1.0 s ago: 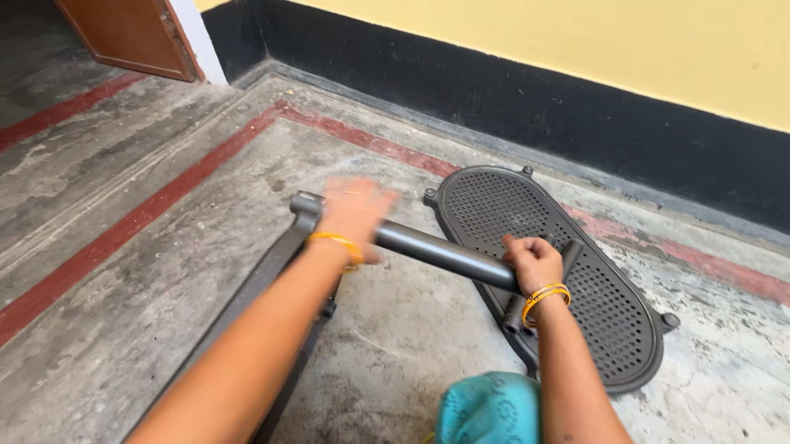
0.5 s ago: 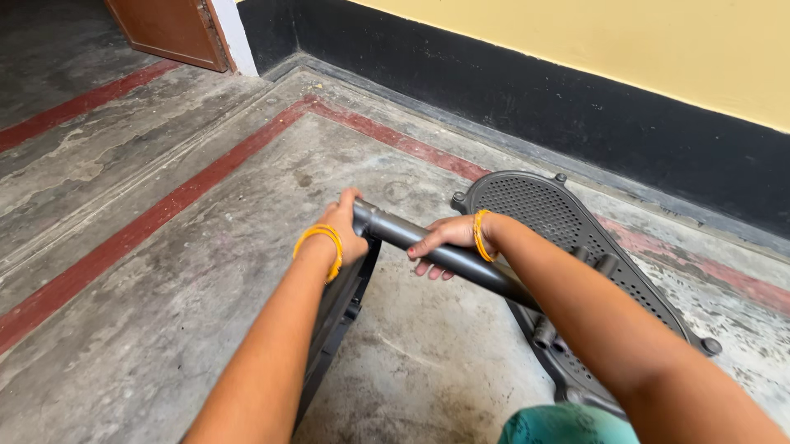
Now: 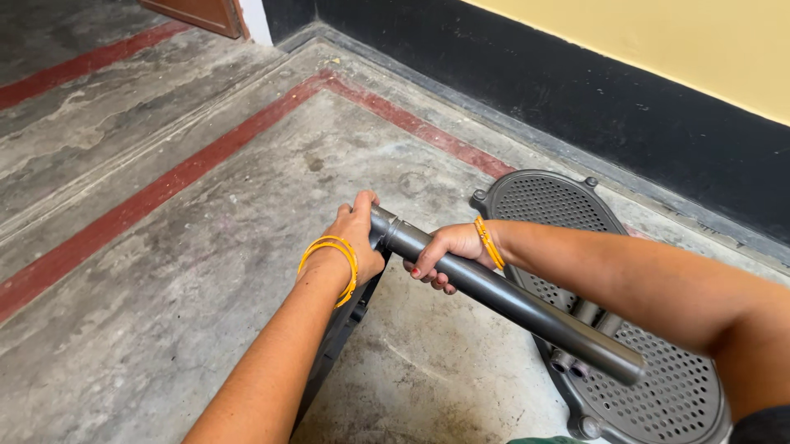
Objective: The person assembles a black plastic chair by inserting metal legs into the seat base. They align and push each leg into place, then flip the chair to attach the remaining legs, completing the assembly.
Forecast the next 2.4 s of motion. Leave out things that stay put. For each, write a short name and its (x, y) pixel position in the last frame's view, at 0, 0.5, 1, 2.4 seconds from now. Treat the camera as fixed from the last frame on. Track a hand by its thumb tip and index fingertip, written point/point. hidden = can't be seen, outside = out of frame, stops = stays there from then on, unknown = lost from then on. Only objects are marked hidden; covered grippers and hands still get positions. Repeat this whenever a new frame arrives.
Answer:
long dark gray tube leg: (512, 300) (399, 226) (484, 272) (492, 282)
left hand: (368, 263)/(375, 204) (363, 250)/(361, 190) (362, 248)/(361, 191) (351, 245)/(351, 188)
right hand: (419, 277)/(419, 271) (418, 257)/(420, 233) (402, 254)/(406, 256) (391, 260)/(403, 257)

